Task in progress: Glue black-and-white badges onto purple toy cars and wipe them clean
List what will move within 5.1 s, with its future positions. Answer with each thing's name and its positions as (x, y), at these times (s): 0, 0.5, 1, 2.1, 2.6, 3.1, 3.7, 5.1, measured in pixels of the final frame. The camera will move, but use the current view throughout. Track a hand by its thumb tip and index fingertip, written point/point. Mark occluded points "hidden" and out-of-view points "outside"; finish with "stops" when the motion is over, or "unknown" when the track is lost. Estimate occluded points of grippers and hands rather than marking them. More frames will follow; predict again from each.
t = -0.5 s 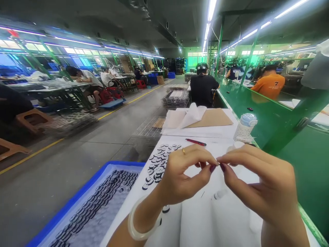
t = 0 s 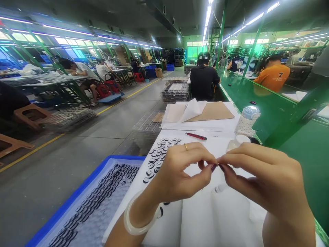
left hand: (211, 165)/(216, 168) (209, 167)/(217, 172) (210, 169)/(218, 175) (210, 168)/(216, 174) (210, 169)/(217, 174) (210, 168)/(215, 174) (209, 168)/(216, 173) (207, 164)/(215, 168)
right hand: (225, 162)/(221, 168) (225, 162)/(221, 171) (225, 166)/(222, 172) (225, 164)/(220, 172) (229, 156)/(227, 165) (224, 164)/(220, 171) (226, 164)/(223, 168) (223, 158)/(221, 164)

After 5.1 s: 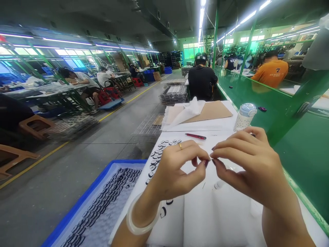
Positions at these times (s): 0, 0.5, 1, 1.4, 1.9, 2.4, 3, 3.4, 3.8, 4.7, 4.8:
right hand: (217, 154)/(215, 159) (217, 155)/(214, 163) (221, 151)/(219, 160) (224, 157)/(224, 165) (221, 155)/(221, 165) (218, 156)/(219, 169) (222, 155)/(226, 169) (218, 156)/(222, 171) (219, 155)/(222, 171) (221, 158)/(226, 173) (221, 158)/(226, 173)

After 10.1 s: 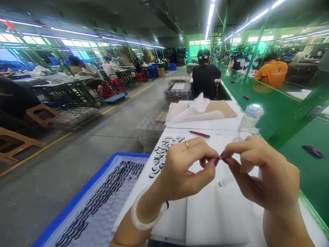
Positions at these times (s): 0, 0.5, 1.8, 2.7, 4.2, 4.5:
purple toy car: (313, 150) (313, 150) (313, 150) (313, 150) outside (292, 199)
right hand: (230, 157)/(243, 175) (232, 156)/(241, 175) (231, 159)/(243, 177) (232, 153)/(237, 169) outside (307, 211)/(317, 206)

